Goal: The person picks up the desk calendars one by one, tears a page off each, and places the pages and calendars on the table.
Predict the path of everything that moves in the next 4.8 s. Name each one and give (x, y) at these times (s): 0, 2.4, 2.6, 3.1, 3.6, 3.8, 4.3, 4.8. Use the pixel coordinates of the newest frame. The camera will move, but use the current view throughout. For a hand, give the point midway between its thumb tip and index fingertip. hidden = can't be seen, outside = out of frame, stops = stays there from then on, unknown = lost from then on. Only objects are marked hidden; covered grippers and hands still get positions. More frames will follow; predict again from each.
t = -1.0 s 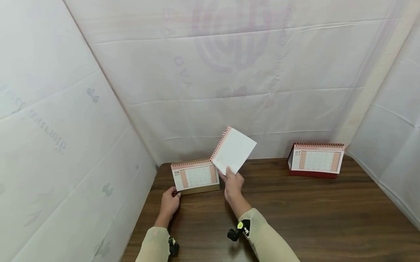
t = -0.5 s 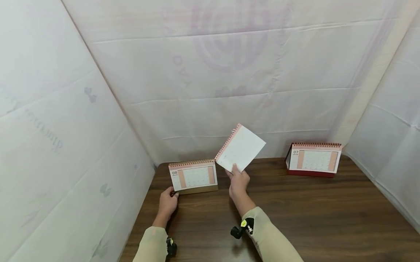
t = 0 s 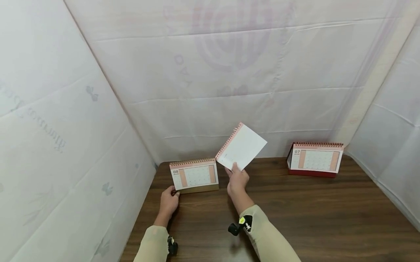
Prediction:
loose July calendar page: (241, 148) (225, 170) (228, 168) (232, 166) (238, 169) (236, 175) (241, 185) (241, 190)
right hand: (230, 162) (223, 184) (227, 181) (233, 179) (240, 175) (245, 180) (249, 192) (245, 197)

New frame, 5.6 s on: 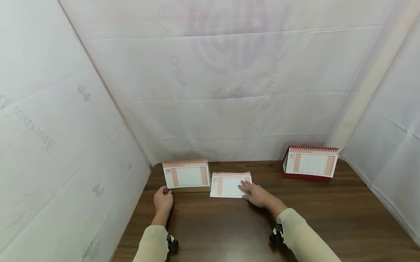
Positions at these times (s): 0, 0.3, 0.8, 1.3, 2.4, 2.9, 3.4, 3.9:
right hand: (235, 191) (235, 189) (235, 184) (234, 183) (235, 183) (234, 183) (236, 179) (241, 181)

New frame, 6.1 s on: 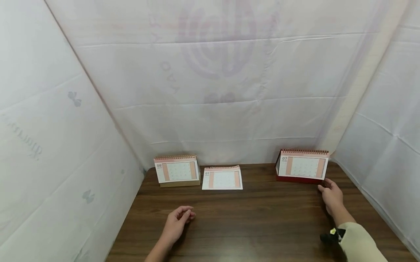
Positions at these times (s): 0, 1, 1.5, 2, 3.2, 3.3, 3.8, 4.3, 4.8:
desk calendar with red base: (303, 166) (301, 167) (301, 168) (295, 179) (291, 193) stops
left hand: (186, 211) (250, 193) (264, 186) (263, 189) (265, 199) (265, 200) (265, 204) stops
right hand: (320, 181) (315, 184) (315, 186) (309, 194) (307, 207) stops

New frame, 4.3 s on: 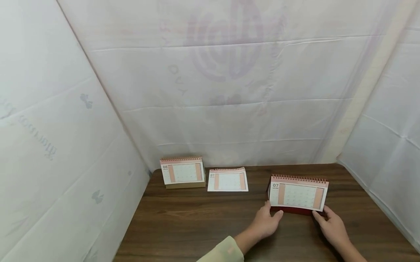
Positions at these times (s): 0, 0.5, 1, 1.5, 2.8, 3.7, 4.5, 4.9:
left hand: (272, 206) (271, 206) (272, 207) (272, 208) (273, 204) (282, 199) (283, 205) (287, 204)

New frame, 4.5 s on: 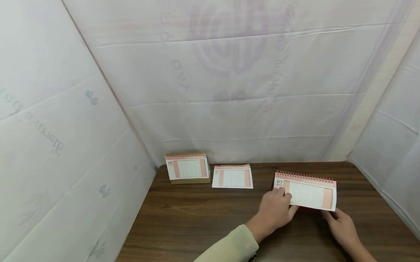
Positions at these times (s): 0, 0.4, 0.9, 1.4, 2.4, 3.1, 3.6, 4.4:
left hand: (288, 205) (291, 203) (295, 203) (296, 198) (290, 195) (289, 190) (288, 185) (284, 188)

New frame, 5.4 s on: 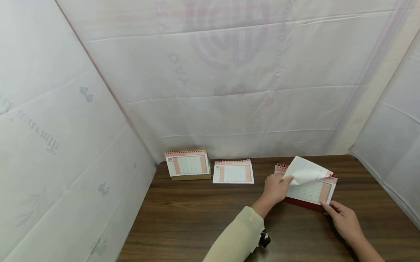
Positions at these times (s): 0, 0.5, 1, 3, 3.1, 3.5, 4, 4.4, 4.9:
left hand: (288, 180) (292, 185) (310, 189) (293, 182) (290, 180) (291, 179) (306, 191) (303, 191) (299, 190)

